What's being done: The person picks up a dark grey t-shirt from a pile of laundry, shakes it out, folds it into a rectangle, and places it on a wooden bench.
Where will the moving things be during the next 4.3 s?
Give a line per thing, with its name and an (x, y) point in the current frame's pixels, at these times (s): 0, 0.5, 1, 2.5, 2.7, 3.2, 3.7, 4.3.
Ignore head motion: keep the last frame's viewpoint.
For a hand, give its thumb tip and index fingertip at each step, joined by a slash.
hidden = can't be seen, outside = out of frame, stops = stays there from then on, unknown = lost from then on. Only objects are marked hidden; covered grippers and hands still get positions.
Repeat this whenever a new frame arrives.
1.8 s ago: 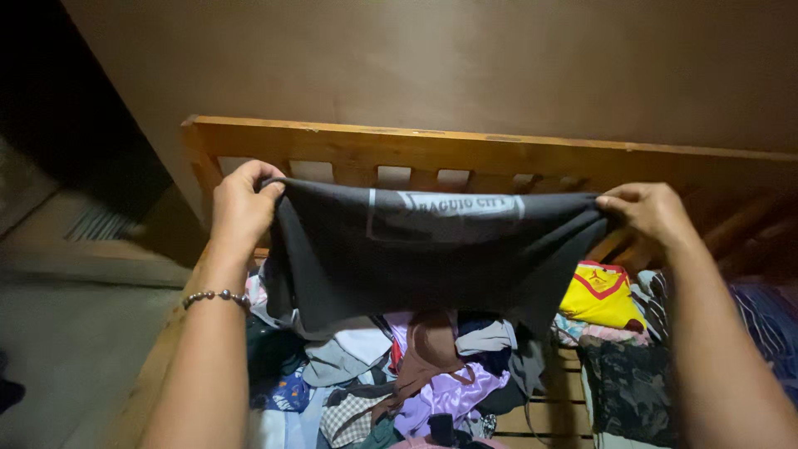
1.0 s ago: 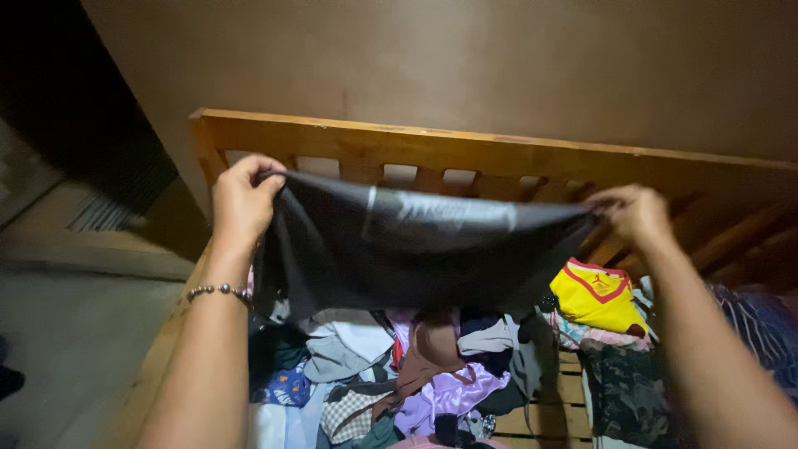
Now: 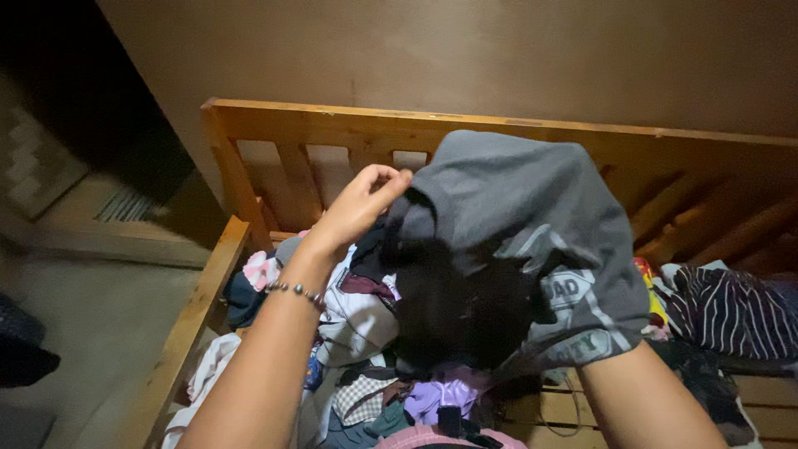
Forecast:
dark grey printed t-shirt: (511, 256) (482, 271) (440, 271) (412, 308) (406, 302) (401, 266) (416, 295) (430, 262)
left hand: (407, 178)/(406, 187) (389, 157)/(409, 168) (356, 170)/(366, 177) (344, 374)/(344, 354) (332, 346)/(330, 334) (301, 262)/(295, 249) (444, 244)/(446, 221) (436, 198)/(437, 189)
right hand: (542, 192)/(520, 181) (531, 221)/(498, 226) (558, 240)/(553, 222) (504, 376)/(496, 342) (500, 360)/(497, 340) (495, 265)/(505, 254) (435, 223)/(444, 211) (522, 294)/(522, 287)

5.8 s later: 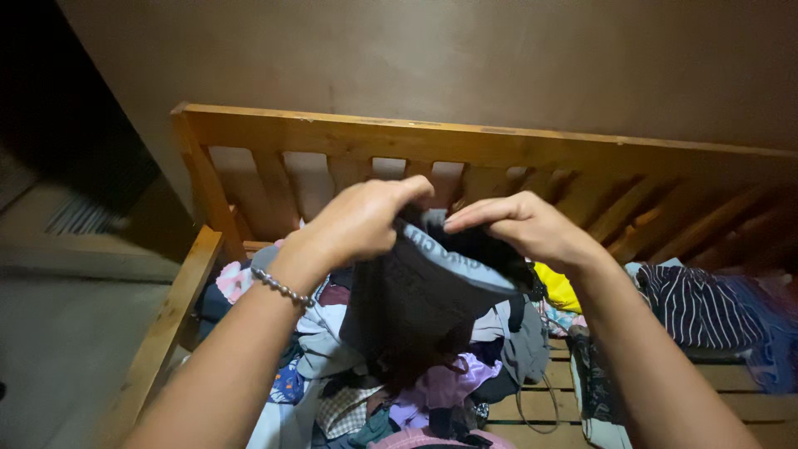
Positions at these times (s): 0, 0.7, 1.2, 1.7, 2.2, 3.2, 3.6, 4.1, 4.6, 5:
dark grey printed t-shirt: (418, 293) (432, 299) (403, 296) (402, 257) (405, 217) (383, 290) (386, 286) (386, 286) (383, 274) (393, 306)
left hand: (395, 225)/(424, 203) (392, 252)/(443, 260) (361, 246)/(418, 255) (352, 197)/(399, 201) (377, 262)/(382, 259) (338, 274)/(336, 242) (357, 327)/(341, 319) (354, 308)/(354, 312) (377, 263)/(380, 266) (407, 240)/(404, 247)
right hand: (499, 239)/(453, 231) (490, 242)/(471, 251) (477, 290)/(478, 270) (471, 210)/(486, 196) (466, 279)/(474, 265) (439, 271)/(439, 243) (432, 307)/(443, 300) (440, 287)/(446, 295) (404, 309)/(414, 250) (411, 265)/(403, 269)

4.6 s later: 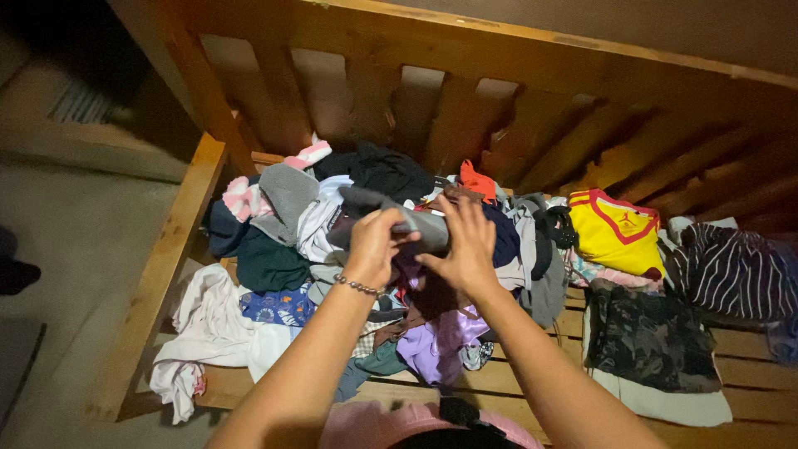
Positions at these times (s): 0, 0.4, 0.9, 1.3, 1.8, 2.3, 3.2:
dark grey printed t-shirt: (405, 224) (415, 268) (497, 204) (470, 260) (473, 277) (505, 319) (615, 344)
left hand: (400, 213)/(403, 216) (443, 195)/(437, 200) (416, 232)/(446, 236) (456, 256)/(464, 255) (439, 265)/(450, 261) (448, 285)/(449, 278) (567, 347)/(553, 326)
right hand: (423, 263)/(444, 200) (442, 222)/(429, 221) (588, 220)/(523, 198) (568, 274)/(567, 266) (587, 302)/(560, 286) (626, 323)/(604, 314) (717, 345)/(727, 339)

